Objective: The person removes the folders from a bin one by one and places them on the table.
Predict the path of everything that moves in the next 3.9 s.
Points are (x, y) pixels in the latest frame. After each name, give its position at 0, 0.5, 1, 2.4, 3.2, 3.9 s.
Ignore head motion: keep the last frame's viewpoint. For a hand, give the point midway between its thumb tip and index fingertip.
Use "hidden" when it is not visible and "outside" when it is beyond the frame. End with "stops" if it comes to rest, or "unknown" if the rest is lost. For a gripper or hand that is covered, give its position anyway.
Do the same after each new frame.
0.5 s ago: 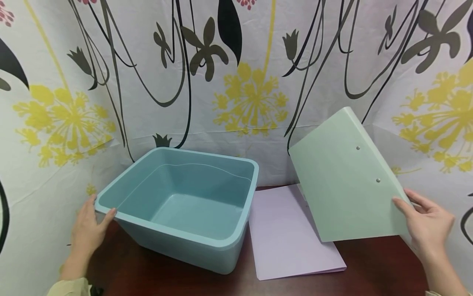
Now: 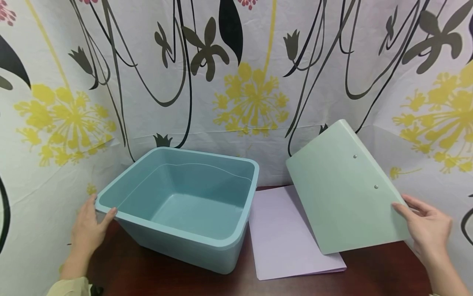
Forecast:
light green folder: (344, 193) (346, 204) (347, 214) (345, 221) stops

